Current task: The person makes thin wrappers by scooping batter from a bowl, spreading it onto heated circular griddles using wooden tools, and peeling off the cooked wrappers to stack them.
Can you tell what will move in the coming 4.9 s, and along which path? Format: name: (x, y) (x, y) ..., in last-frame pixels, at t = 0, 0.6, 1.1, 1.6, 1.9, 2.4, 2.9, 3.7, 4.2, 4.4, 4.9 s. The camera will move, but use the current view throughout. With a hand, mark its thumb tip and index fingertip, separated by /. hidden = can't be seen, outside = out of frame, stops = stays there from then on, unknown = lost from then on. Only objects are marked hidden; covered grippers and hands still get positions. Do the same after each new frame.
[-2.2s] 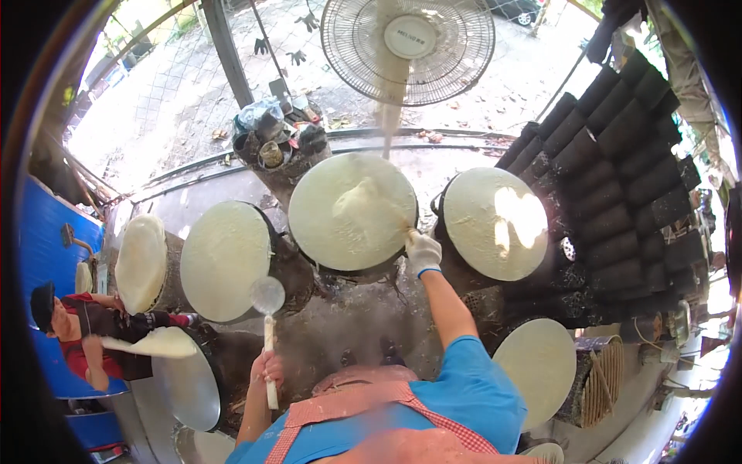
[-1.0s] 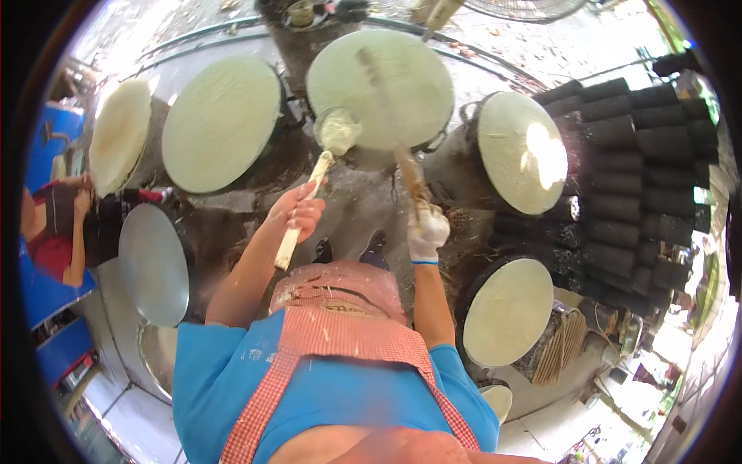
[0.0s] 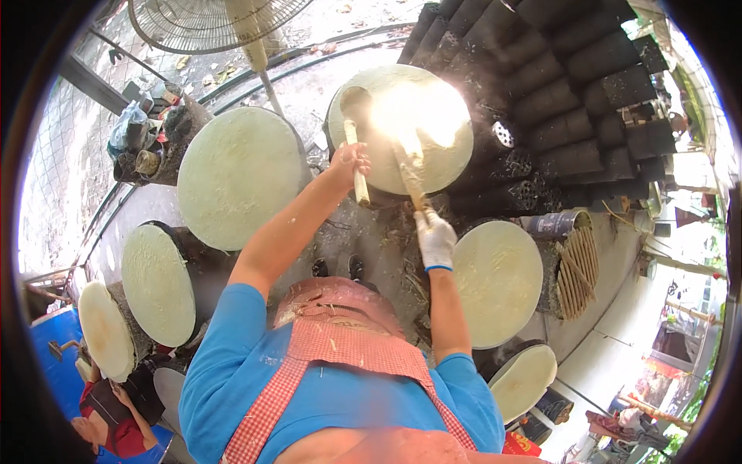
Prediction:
metal ladle with wooden handle: (354, 139) (336, 143) (265, 201) (272, 371) (294, 446) (294, 455) (282, 451) outside outside outside outside
long wooden spreader stick: (407, 172) (378, 196) (403, 165) (291, 226) (229, 373) (256, 441) (265, 443) (243, 461) outside outside (259, 446)
left hand: (363, 146)/(361, 148) (344, 142)/(331, 153) (247, 242)/(262, 232) (279, 374)/(280, 377) (301, 447)/(295, 442) (292, 453)/(295, 452) (278, 450)/(279, 447) outside outside outside outside
right hand: (419, 214)/(427, 205) (383, 222)/(381, 214) (416, 210)/(424, 206) (343, 264)/(337, 258) (268, 352)/(268, 347) (255, 436)/(249, 428) (267, 442)/(261, 434) (249, 457)/(241, 450) outside (253, 455)/(248, 450) (266, 433)/(266, 423)

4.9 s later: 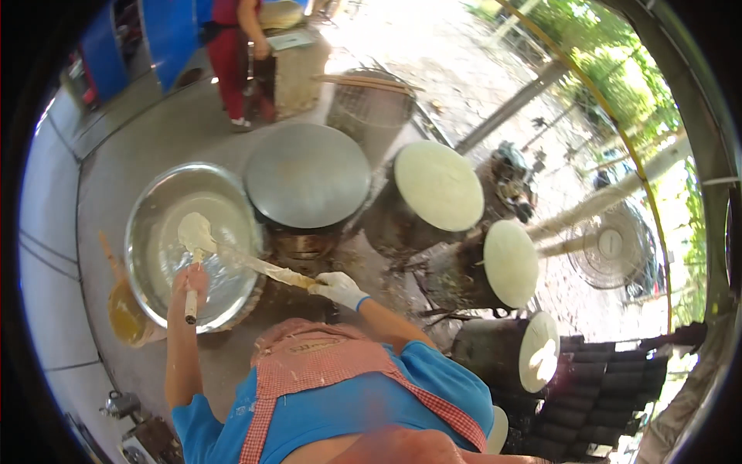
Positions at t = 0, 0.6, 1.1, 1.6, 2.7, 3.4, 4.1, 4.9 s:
metal ladle with wooden handle: (195, 264) (317, 166) (293, 122) (240, 230) (230, 260) (231, 285) (232, 305) (227, 332)
long wooden spreader stick: (269, 269) (374, 198) (361, 169) (316, 160) (315, 170) (312, 175) (315, 143) (360, 212)
left hand: (192, 264)/(193, 269) (322, 179)/(311, 162) (290, 151)/(287, 122) (237, 264)/(230, 236) (247, 288)/(229, 276) (251, 304)/(232, 296) (254, 318)/(237, 310) (244, 346)/(227, 336)
right hand: (312, 291)/(316, 290) (380, 223)/(384, 213) (369, 201)/(369, 201) (336, 189)/(336, 189) (354, 193)/(349, 194) (348, 188)/(343, 189) (347, 158)/(344, 160) (399, 204)/(395, 203)

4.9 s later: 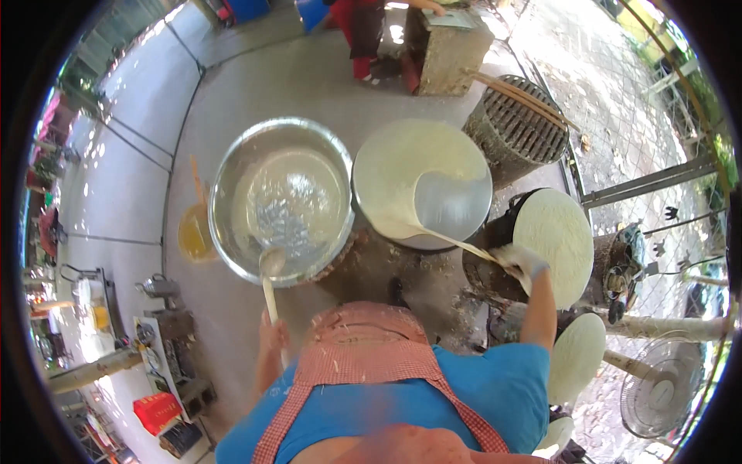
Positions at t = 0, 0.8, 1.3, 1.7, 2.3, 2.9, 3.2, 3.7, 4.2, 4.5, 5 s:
metal ladle with wooden handle: (271, 302) (233, 309) (253, 306) (277, 300) (298, 299) (273, 280) (269, 282) (349, 210) (345, 250) (377, 288) (407, 400)
long wooden spreader stick: (454, 242) (396, 258) (407, 257) (427, 257) (484, 211) (429, 212) (460, 213) (472, 231) (413, 277) (445, 317) outside
left hand: (281, 322)/(271, 304) (230, 329)/(237, 319) (250, 322)/(247, 331) (274, 317)/(266, 326) (296, 316)/(291, 321) (269, 290)/(263, 298) (262, 282)/(259, 295) (354, 224)/(346, 216) (343, 258)/(341, 258) (366, 287)/(346, 296) (401, 390)/(401, 402)
right hand: (497, 254)/(494, 249) (390, 285)/(394, 282) (407, 285)/(416, 281) (427, 289)/(431, 286) (487, 220)/(484, 219) (429, 264)/(433, 257) (460, 240)/(463, 242) (463, 275)/(469, 273) (408, 311)/(422, 308) (413, 366)/(422, 364) outside

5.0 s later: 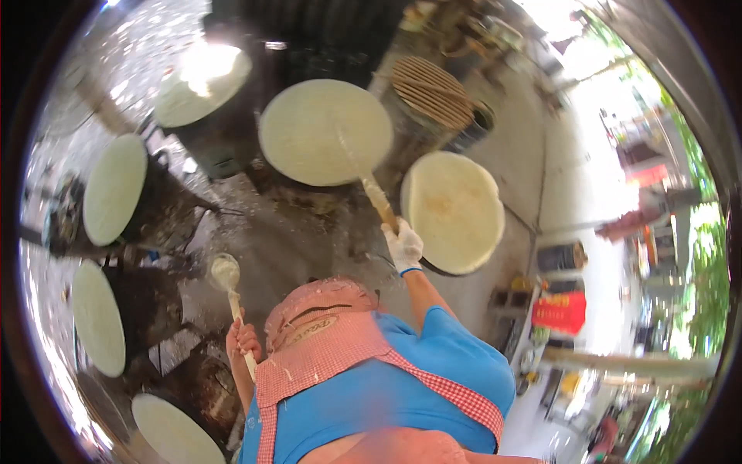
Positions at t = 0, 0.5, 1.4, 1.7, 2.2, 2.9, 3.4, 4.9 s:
metal ladle with wooden handle: (235, 307) (248, 261) (231, 245) (232, 247) (250, 350) (240, 341) (239, 344) (200, 273)
long wooden spreader stick: (368, 180) (399, 174) (501, 90) (485, 109) (210, 169) (197, 305) (209, 309) (248, 197)
cooked thin round wrapper: (454, 212) (454, 212) (440, 59) (430, 91) hidden hidden hidden (417, 25)
left hand: (235, 322)/(239, 313) (238, 273)/(254, 266) (228, 257)/(234, 245) (232, 261)/(238, 246) (258, 346)/(257, 345) (236, 335)/(242, 330) (236, 336)/(241, 339) (211, 288)/(213, 269)
right hand: (381, 228)/(392, 222) (422, 226)/(431, 227) (477, 87)/(478, 88) (455, 127)/(457, 137) (258, 170)/(258, 172) (194, 256)/(192, 248) (211, 257)/(204, 246) (315, 158)/(314, 160)

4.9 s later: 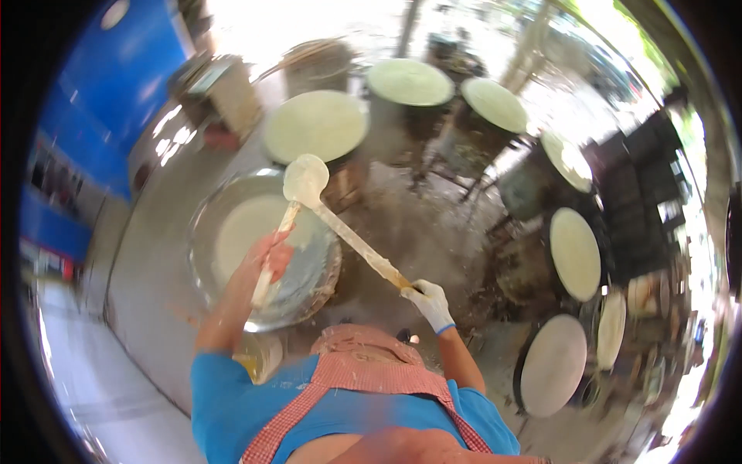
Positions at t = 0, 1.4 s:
metal ladle with wooden handle: (288, 220) (602, 348)
long wooden spreader stick: (359, 245) (560, 397)
left hand: (280, 230)/(292, 230) (582, 344)/(599, 341)
right hand: (403, 291)/(406, 291) (528, 411)/(529, 415)

